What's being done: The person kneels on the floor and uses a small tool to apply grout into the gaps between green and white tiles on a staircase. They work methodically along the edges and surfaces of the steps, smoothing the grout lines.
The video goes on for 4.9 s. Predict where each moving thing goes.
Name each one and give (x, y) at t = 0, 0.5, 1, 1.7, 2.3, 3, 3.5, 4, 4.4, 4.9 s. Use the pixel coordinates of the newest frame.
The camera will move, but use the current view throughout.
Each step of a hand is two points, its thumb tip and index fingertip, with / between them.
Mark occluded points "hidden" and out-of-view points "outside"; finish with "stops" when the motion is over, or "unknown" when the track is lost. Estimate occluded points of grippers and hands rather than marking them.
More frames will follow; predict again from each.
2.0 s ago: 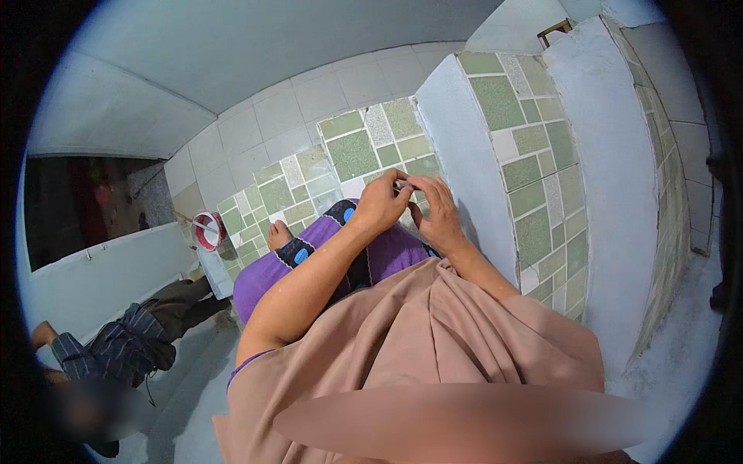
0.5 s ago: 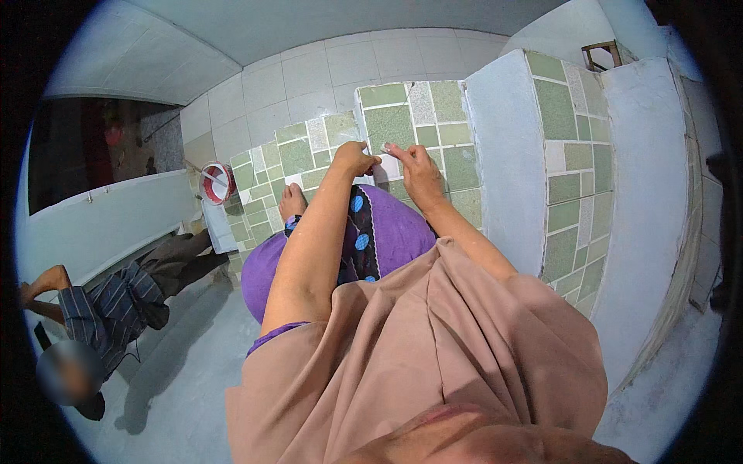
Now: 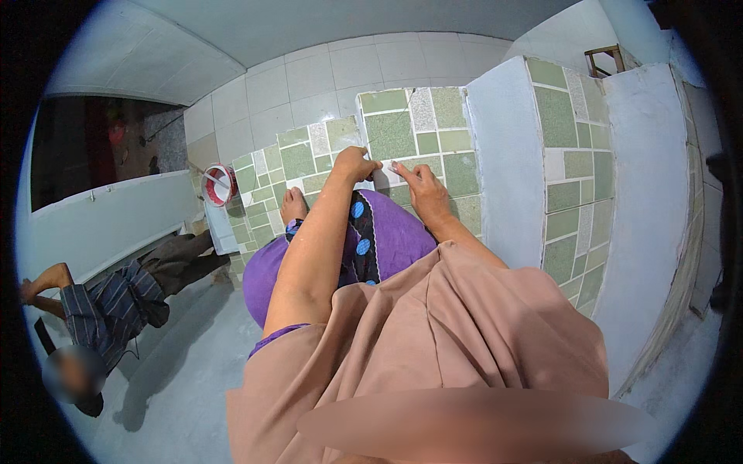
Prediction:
small pinkish-gray scraper tool: (396, 167) (427, 130) (464, 162) (465, 158) (470, 159) (471, 151) (470, 145) (471, 150) (469, 147) (469, 130)
left hand: (378, 166)/(360, 152) (402, 152)/(408, 114) (410, 175)/(431, 150) (423, 186)/(443, 164) (431, 184)/(447, 167) stops
right hand: (410, 181)/(394, 164) (434, 151)/(428, 134) (466, 181)/(466, 163) (467, 183)/(468, 166) (472, 186)/(473, 169) (473, 171)/(475, 157) (472, 162)/(476, 149) (471, 164)/(474, 154) (468, 161)/(473, 154) (470, 151)/(471, 139)

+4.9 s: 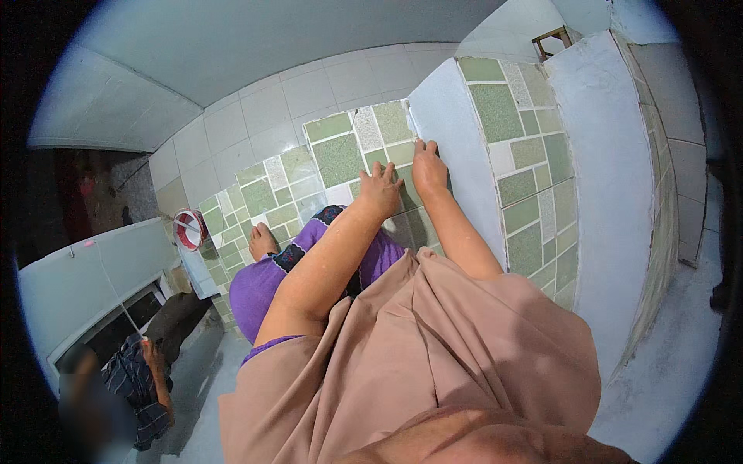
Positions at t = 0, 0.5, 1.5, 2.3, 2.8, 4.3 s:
small pinkish-gray scraper tool: (418, 140) (418, 145) (414, 131) (411, 120) (413, 129) (396, 112)
left hand: (388, 200)/(401, 181) (387, 202)/(401, 182) (387, 200)/(401, 181) (386, 201)/(402, 182) (387, 201)/(401, 182) (391, 140)/(390, 121)
right hand: (422, 161)/(422, 149) (419, 160)/(423, 154) (415, 142)/(418, 135) (412, 137)/(416, 127) (413, 138)/(417, 135) (402, 111)/(399, 107)

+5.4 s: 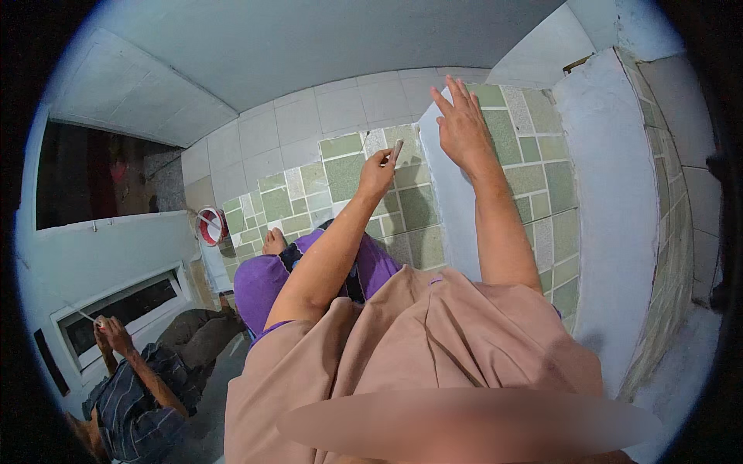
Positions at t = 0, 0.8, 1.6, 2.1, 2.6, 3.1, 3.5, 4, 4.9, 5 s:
small pinkish-gray scraper tool: (395, 152) (416, 162) (421, 152) (423, 152) (421, 142) (420, 135) (418, 132) (416, 126) (419, 138) (420, 150)
left hand: (394, 158)/(389, 150) (416, 174)/(415, 172) (397, 200)/(405, 166) (399, 190)/(406, 168) (393, 197)/(405, 167) stops
right hand: (444, 118)/(433, 89) (411, 173)/(417, 161) (416, 179)/(423, 157) (417, 170)/(424, 149) (412, 161)/(420, 145) (412, 154)/(420, 142) (411, 145)/(419, 139) (411, 138)/(418, 132) (414, 154)/(420, 143) (415, 168)/(422, 156)

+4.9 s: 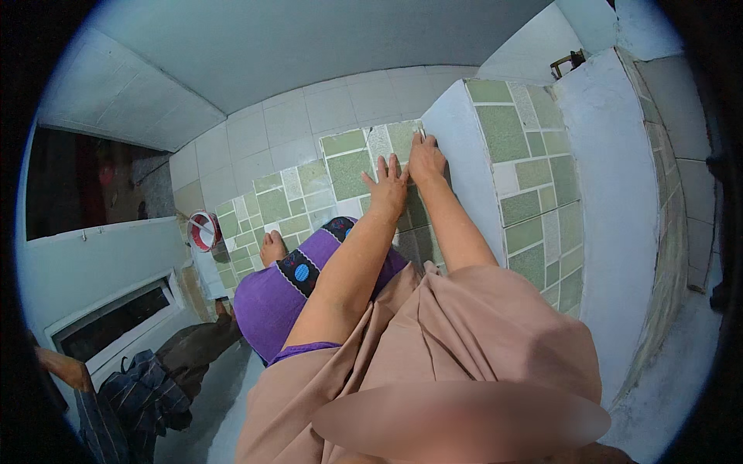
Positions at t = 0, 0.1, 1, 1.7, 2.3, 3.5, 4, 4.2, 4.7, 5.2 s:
small pinkish-gray scraper tool: (420, 135) (422, 147) (426, 154) (420, 129) (417, 153) (411, 159) (410, 155) (410, 148) (420, 182) (426, 183)
right hand: (416, 151)/(422, 140) (418, 165)/(424, 153) (419, 170)/(426, 159) (415, 144)/(420, 134) (422, 181)/(418, 153) (419, 187)/(413, 160) (418, 184)/(413, 157) (417, 176)/(413, 152) (418, 205)/(420, 181) (419, 208)/(427, 183)

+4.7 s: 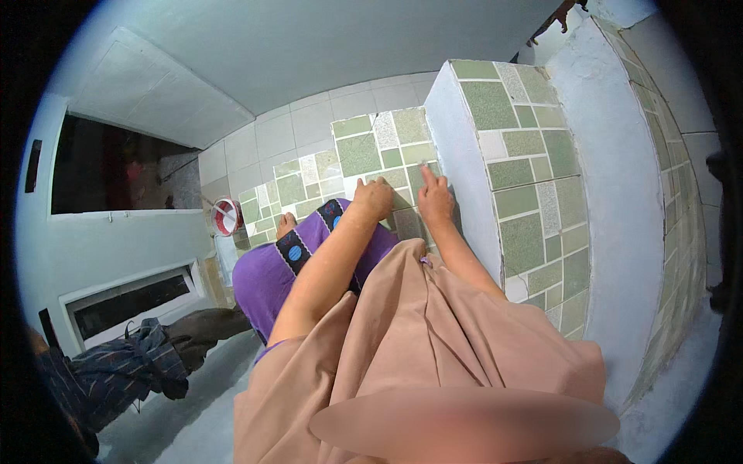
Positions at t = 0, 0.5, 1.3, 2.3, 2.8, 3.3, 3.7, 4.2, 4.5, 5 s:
small pinkish-gray scraper tool: (426, 167) (432, 168) (428, 167) (431, 146) (433, 143) (431, 139) (429, 126) (423, 117) (416, 113) (361, 127)
left hand: (386, 209)/(387, 189) (382, 192)/(375, 172) (387, 197)/(377, 178) (387, 197)/(380, 177) stops
right hand: (424, 189)/(425, 165) (425, 192)/(433, 168) (426, 186)/(431, 166) (425, 162)/(430, 145) (428, 157)/(432, 143) (425, 154)/(430, 141) (423, 140)/(427, 128) (417, 132)/(421, 118) (410, 129)/(414, 113) (370, 140)/(363, 124)

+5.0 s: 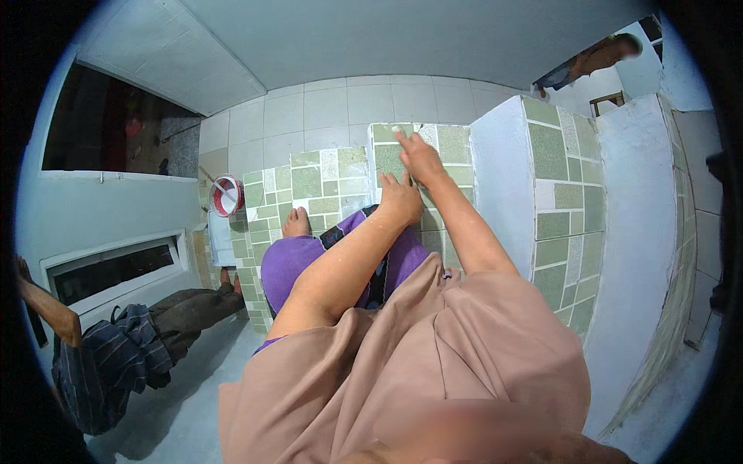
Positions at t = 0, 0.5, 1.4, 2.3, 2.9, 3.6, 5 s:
small pinkish-gray scraper tool: (398, 132) (392, 129) (386, 127) (431, 164) (433, 181) (431, 175) (431, 185)
left hand: (418, 209)/(411, 182) (414, 204)/(408, 188) (419, 203)/(413, 181) (418, 211)/(410, 185) (415, 210)/(413, 183) (394, 224)/(399, 193) (382, 234)/(366, 206)
right hand: (405, 149)/(401, 130) (395, 150)/(389, 131) (388, 147)/(384, 126) (427, 187)/(427, 165) (433, 205)/(434, 183) (431, 197)/(433, 176) (430, 207)/(430, 187)

